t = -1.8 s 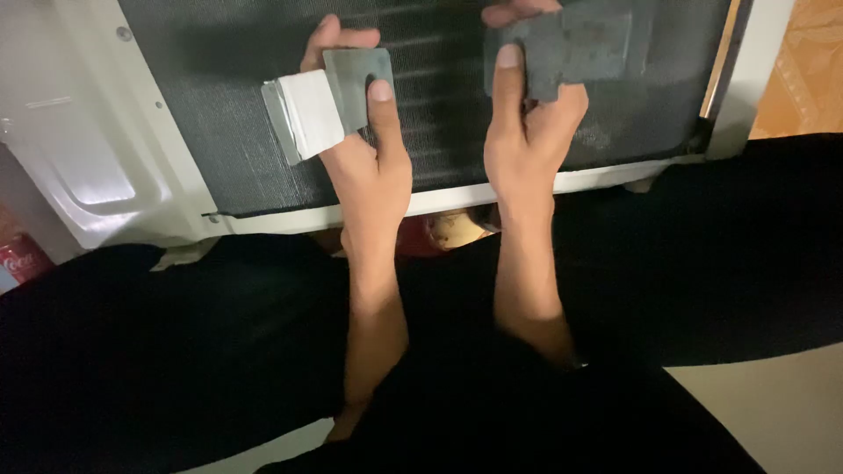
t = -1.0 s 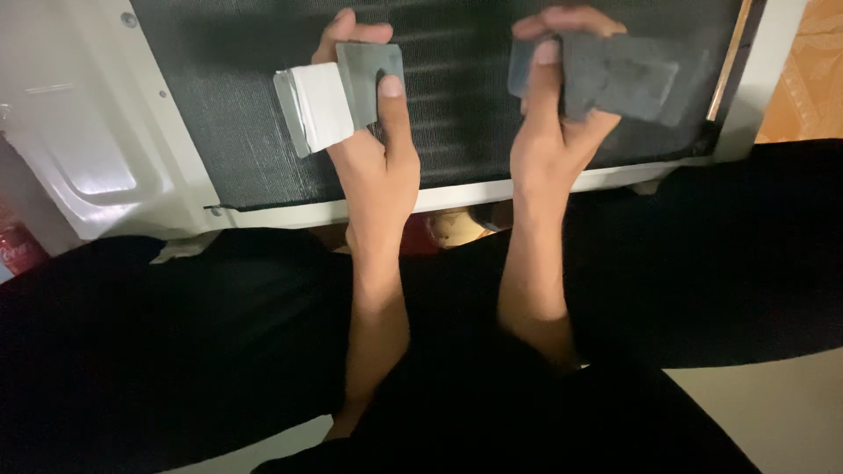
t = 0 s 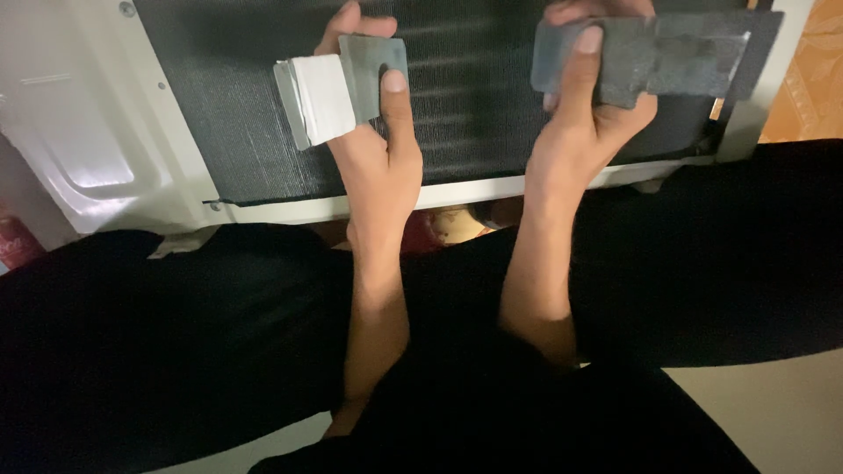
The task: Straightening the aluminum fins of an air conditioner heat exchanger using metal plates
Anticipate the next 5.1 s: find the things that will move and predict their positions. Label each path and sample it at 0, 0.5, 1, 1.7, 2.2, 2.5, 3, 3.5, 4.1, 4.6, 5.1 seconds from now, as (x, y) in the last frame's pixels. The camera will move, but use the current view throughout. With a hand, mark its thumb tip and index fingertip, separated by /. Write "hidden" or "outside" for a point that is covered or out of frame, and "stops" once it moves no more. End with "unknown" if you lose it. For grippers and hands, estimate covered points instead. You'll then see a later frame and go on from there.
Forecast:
metal plate with white tape wrap: (341, 90) (339, 98) (284, 71) (360, 55) (358, 55) (384, 57) (356, 57) (367, 52) (384, 51) (397, 37) (424, 58)
dark gray metal plate: (652, 57) (633, 56) (634, 33) (594, 24) (626, 9) (592, 21) (623, 3) (576, 11) (557, 12) (562, 13) (576, 2)
left hand: (396, 75)/(354, 21) (397, 73)/(353, 21) (376, 58)/(331, 21) (408, 42)/(387, 44) (413, 50)/(408, 2) (425, 51)/(437, 6) (400, 25)/outside (407, 29)/outside (413, 31)/outside (424, 22)/outside (460, 115)/outside
right hand: (591, 33)/outside (586, 39)/outside (585, 27)/(627, 12) (533, 5)/outside (546, 30)/(545, 32) (501, 69)/(511, 47) outside/(548, 33) outside/(502, 39) outside/(486, 39) (489, 1)/(478, 30) outside/(488, 24)

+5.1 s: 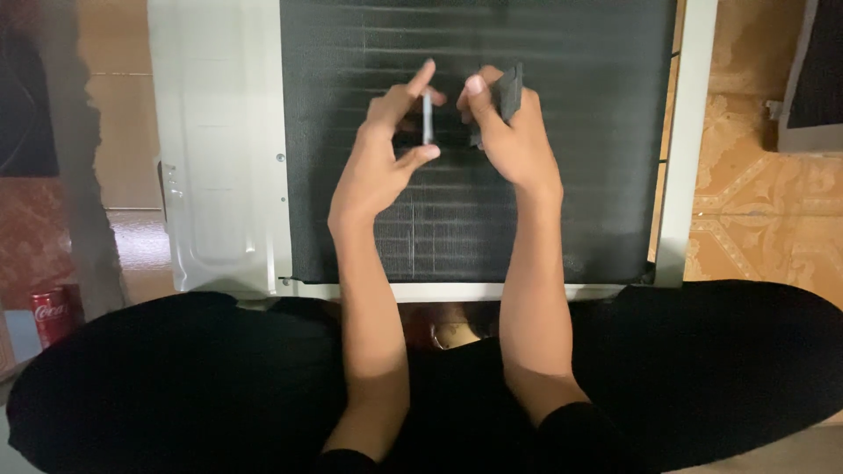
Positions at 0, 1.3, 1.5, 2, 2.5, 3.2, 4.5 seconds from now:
metal plate with white tape wrap: (428, 118) (428, 109) (426, 108) (425, 104) (415, 102) (426, 103) (418, 105)
dark gray metal plate: (504, 97) (494, 96) (486, 96) (484, 95) (478, 97) (474, 95) (460, 93)
left hand: (447, 157)/(432, 69) (446, 146)/(431, 75) (442, 143)/(427, 77) (445, 139)/(426, 74) (443, 134)/(418, 65) (427, 146)/(428, 75) (423, 143)/(421, 78)
right hand: (473, 79)/(464, 112) (461, 82)/(447, 108) (450, 85)/(444, 106) (448, 85)/(440, 110) (444, 88)/(433, 108) (440, 88)/(429, 103) (446, 113)/(424, 111)

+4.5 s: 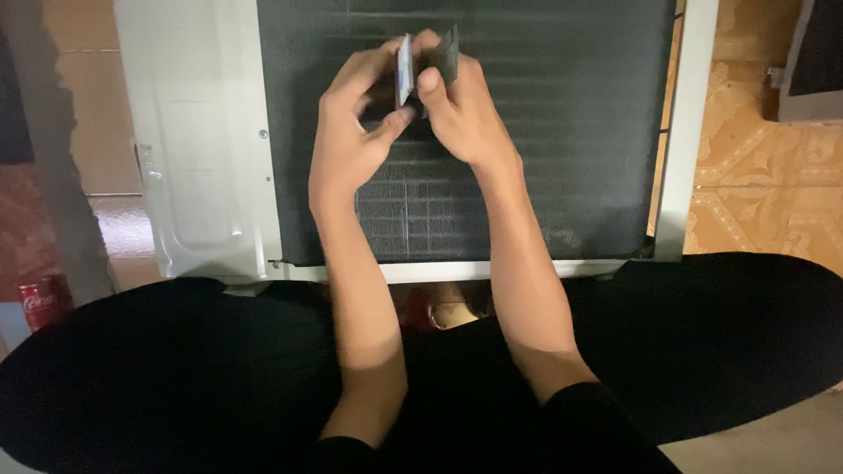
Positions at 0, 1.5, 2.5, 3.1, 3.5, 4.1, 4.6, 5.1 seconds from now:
metal plate with white tape wrap: (403, 75) (392, 74) (365, 65) (376, 78) (373, 68) (377, 71) (370, 69) (363, 65)
dark gray metal plate: (445, 59) (427, 74) (439, 69) (425, 71) (426, 69) (421, 70) (417, 74) (410, 78)
left hand: (410, 117)/(404, 45) (423, 110)/(398, 42) (402, 97)/(378, 36) (397, 112)/(388, 50) (406, 103)/(382, 41) (397, 111)/(381, 44) (390, 108)/(379, 41) (393, 104)/(374, 43)
right hand: (428, 80)/(409, 82) (399, 94)/(387, 75) (421, 79)/(402, 83) (401, 87)/(390, 87) (403, 81)/(394, 87) (393, 89)/(386, 87) (387, 96)/(379, 88) (379, 97)/(374, 88)

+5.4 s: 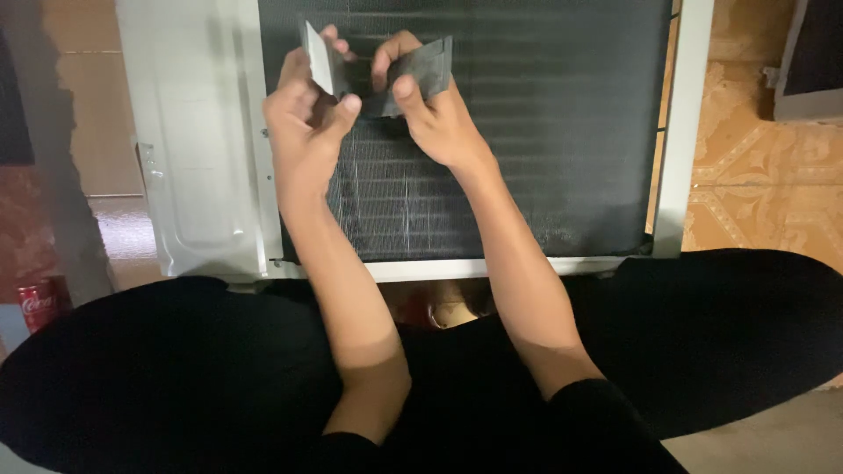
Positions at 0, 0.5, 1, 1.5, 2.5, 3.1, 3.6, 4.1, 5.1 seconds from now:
metal plate with white tape wrap: (325, 65) (335, 70) (330, 74) (320, 76) (404, 77) (409, 81) (409, 84) (423, 86) (413, 83)
dark gray metal plate: (415, 74) (418, 73) (417, 72) (414, 75) (448, 67) (442, 71) (463, 66) (461, 71) (469, 72)
left hand: (367, 98)/(337, 38) (370, 101)/(347, 52) (361, 106)/(335, 52) (352, 101)/(324, 47) (432, 106)/(401, 44) (424, 121)/(407, 55) (435, 128)/(413, 59) (433, 129)/(419, 64) (436, 130)/(421, 69)
right hand: (398, 83)/(378, 75) (398, 79)/(374, 77) (401, 74)/(372, 76) (396, 74)/(367, 77) (424, 97)/(423, 75) (423, 107)/(424, 85) (443, 100)/(439, 88) (436, 116)/(440, 99) (446, 112)/(450, 99)

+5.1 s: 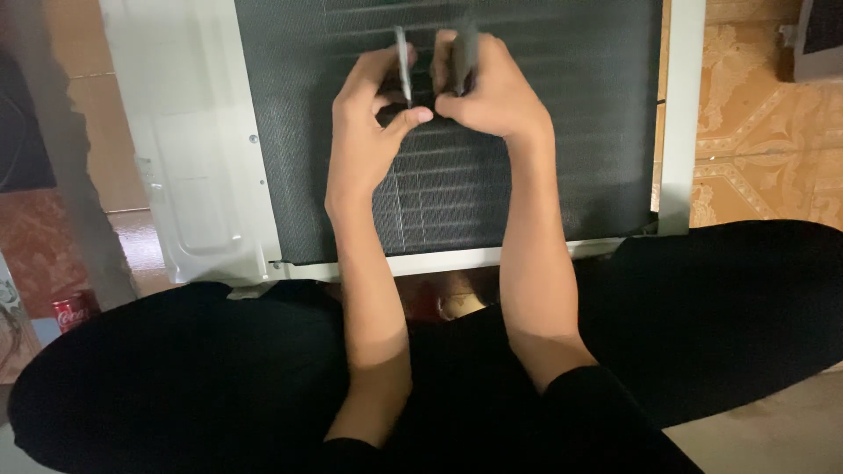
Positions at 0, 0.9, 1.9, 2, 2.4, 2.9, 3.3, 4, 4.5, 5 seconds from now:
metal plate with white tape wrap: (404, 70) (416, 72) (418, 70) (426, 71) (424, 72) (427, 79) (444, 79) (428, 72) (442, 72) (380, 139)
dark gray metal plate: (462, 55) (474, 53) (471, 55) (474, 55) (477, 55) (493, 50) (478, 57) (501, 49) (486, 60) (537, 200)
left hand: (431, 117)/(412, 55) (444, 120)/(424, 50) (439, 119)/(416, 21) (434, 123)/(419, 24) (439, 122)/(428, 30) (446, 121)/(433, 33) (448, 117)/(445, 46) (455, 126)/(436, 36) (467, 117)/(446, 38) (437, 153)/(379, 98)
right hand: (441, 99)/(444, 85) (448, 100)/(458, 86) (440, 107)/(449, 85) (451, 106)/(454, 87) (455, 102)/(459, 88) (465, 97)/(467, 74) (452, 107)/(435, 52) (461, 98)/(470, 77) (457, 102)/(466, 79) (488, 187)/(502, 159)

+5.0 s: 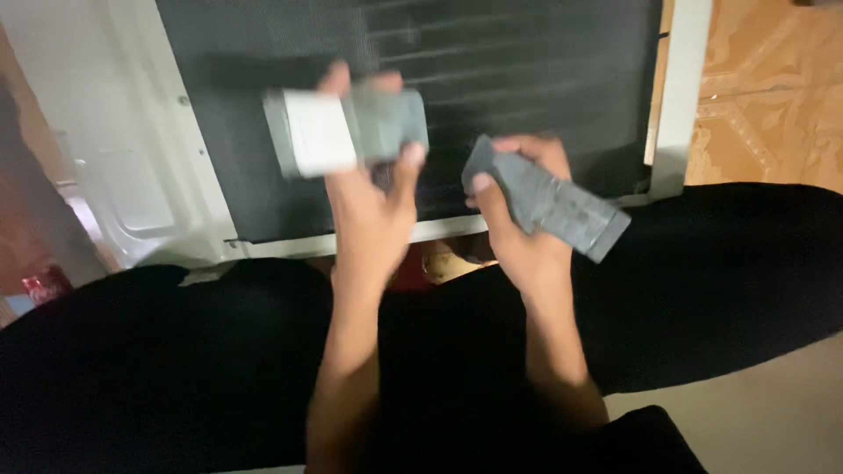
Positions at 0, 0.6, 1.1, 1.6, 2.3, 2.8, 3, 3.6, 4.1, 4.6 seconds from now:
metal plate with white tape wrap: (346, 130) (361, 188) (413, 201) (373, 176) (360, 192) (384, 199) (376, 204) (383, 202) (378, 199) (387, 196)
dark gray metal plate: (543, 200) (473, 173) (460, 164) (471, 159) (483, 166) (453, 168) (486, 186) (467, 193) (442, 175) (434, 173)
left hand: (421, 143)/(341, 75) (399, 169)/(364, 135) (426, 171)/(414, 134) (397, 157)/(388, 118) (396, 156)/(378, 128) (407, 161)/(394, 130) (401, 161)/(389, 135) (403, 173)/(390, 135) (398, 171)/(387, 133) (404, 181)/(387, 131)
right hand: (483, 182)/(501, 148) (432, 157)/(422, 123) (416, 144)/(415, 117) (431, 135)/(424, 119) (438, 141)/(432, 124) (420, 149)/(415, 126) (435, 151)/(428, 136) (417, 166)/(413, 147) (403, 155)/(400, 140) (403, 165)/(400, 133)

